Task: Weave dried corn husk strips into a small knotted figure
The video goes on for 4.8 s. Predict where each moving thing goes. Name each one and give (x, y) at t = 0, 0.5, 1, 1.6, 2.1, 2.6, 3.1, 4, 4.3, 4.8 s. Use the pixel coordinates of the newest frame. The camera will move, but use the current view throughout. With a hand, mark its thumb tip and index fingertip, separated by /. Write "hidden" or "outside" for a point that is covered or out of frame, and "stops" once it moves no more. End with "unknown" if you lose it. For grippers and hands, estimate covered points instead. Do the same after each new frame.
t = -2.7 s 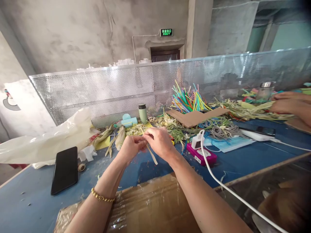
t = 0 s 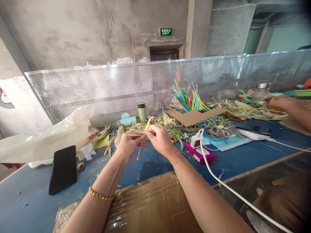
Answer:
left hand: (148, 137)/(148, 136) (150, 135)/(148, 141) (150, 138)/(148, 146) (145, 134)/(145, 136) (146, 134)/(145, 138) (147, 134)/(146, 139) (147, 136)/(147, 138) (147, 136)/(146, 140) (148, 135)/(148, 138) (150, 135)/(147, 141)
right hand: (146, 132)/(148, 136) (147, 132)/(149, 136) (149, 133)/(151, 137) (152, 121)/(151, 129) (146, 133)/(148, 136) (148, 132)/(148, 134) (148, 129)/(149, 132) (146, 132)/(147, 136) stops

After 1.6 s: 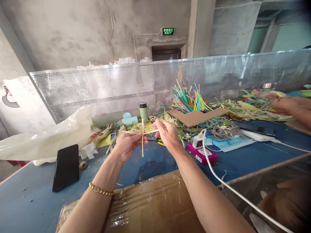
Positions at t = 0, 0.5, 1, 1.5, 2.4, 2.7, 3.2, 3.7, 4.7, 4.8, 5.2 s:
right hand: (153, 121)/(153, 129) (148, 133)/(149, 135) (149, 131)/(150, 134) (150, 129)/(150, 131) (148, 131)/(148, 135) (147, 131)/(148, 136) (147, 129)/(150, 136) (149, 127)/(151, 132) (149, 128)/(149, 131) (150, 129)/(149, 130) (147, 131)/(148, 135)

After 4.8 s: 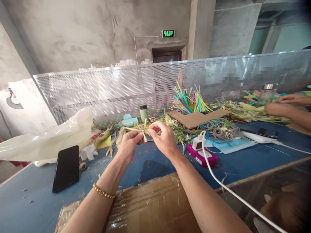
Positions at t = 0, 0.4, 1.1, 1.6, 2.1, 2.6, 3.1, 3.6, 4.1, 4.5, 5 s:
knotted pale corn husk strips: (144, 131) (146, 133) (147, 134) (146, 136) (145, 139) (146, 138) (146, 136) (146, 135) (147, 136) (147, 135) (144, 133)
left hand: (147, 133)/(146, 139) (149, 136)/(149, 140) (150, 136)/(149, 143) (150, 136)/(149, 140) (151, 142)/(148, 144) (149, 139)/(147, 141) (149, 138)/(148, 139) (148, 136)/(147, 137) (150, 139)/(148, 139) (150, 138)/(150, 138) (148, 137)/(146, 134)
right hand: (149, 130)/(149, 132) (146, 132)/(147, 137) (148, 132)/(149, 134) (147, 133)/(150, 138) (147, 136)/(148, 139) (147, 134)/(150, 138) (147, 132)/(149, 136) (147, 132)/(149, 136) (147, 133)/(150, 137) (147, 133)/(149, 136) (147, 135)/(148, 139)

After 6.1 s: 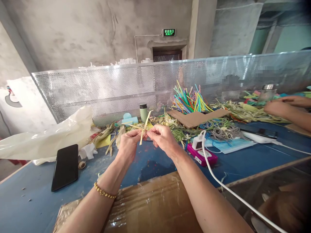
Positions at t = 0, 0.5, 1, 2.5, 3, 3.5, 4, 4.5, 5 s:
knotted pale corn husk strips: (144, 131) (148, 132) (148, 132) (148, 138) (148, 138) (147, 139) (148, 139) (148, 140) (151, 141)
left hand: (148, 132)/(146, 135) (153, 136)/(153, 138) (152, 135)/(151, 138) (152, 140)/(151, 142) (151, 140)/(150, 141) (150, 137)/(150, 141) (148, 137)/(150, 145) (150, 137)/(151, 145) (154, 143)/(153, 143)
right hand: (147, 132)/(150, 136) (148, 128)/(151, 133) (146, 130)/(148, 133) (151, 132)/(152, 135) (150, 130)/(151, 134) (149, 129)/(150, 133) (149, 130)/(150, 134) (150, 130)/(151, 134) (152, 128)/(152, 129)

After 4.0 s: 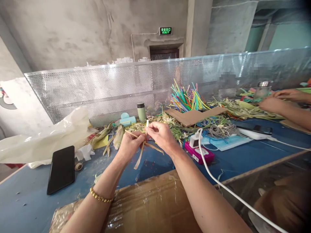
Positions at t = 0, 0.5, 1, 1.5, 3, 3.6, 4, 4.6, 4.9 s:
knotted pale corn husk strips: (145, 138) (145, 139) (148, 141) (143, 134) (137, 131) (135, 128) (136, 128) (136, 129) (141, 129)
left hand: (145, 137)/(147, 144) (147, 137)/(148, 144) (151, 143)/(150, 143) (146, 134)/(145, 140) (140, 132)/(141, 133) (137, 131)/(135, 129) (137, 128)/(136, 129) (139, 130)/(137, 127) (144, 131)/(141, 125)
right hand: (146, 129)/(147, 134) (147, 129)/(148, 133) (149, 127)/(149, 128) (146, 129)/(145, 132) (143, 133)/(138, 133) (140, 132)/(135, 130) (140, 133)/(138, 132) (144, 126)/(142, 128) (142, 132)/(142, 135)

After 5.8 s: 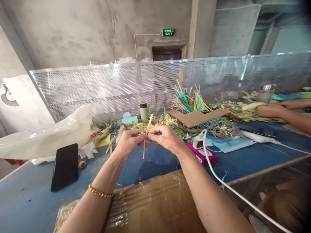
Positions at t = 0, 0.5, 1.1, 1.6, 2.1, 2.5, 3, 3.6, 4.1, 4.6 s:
knotted pale corn husk strips: (146, 134) (137, 131) (141, 131) (140, 131) (141, 131) (145, 132) (147, 133) (147, 132) (142, 132) (143, 132)
left hand: (149, 135)/(149, 137) (140, 130)/(139, 130) (144, 134)/(141, 134) (143, 137)/(139, 137) (143, 137)/(140, 136) (148, 135)/(146, 135) (148, 135)/(148, 138) (150, 137)/(149, 134) (145, 134)/(142, 133) (145, 134)/(143, 135)
right hand: (148, 136)/(148, 139) (142, 133)/(142, 136) (141, 133)/(144, 139) (144, 135)/(143, 142) (144, 135)/(143, 142) (149, 131)/(148, 132) (150, 132)/(151, 132) (148, 132)/(151, 133) (147, 133)/(148, 137) (146, 137)/(146, 142)

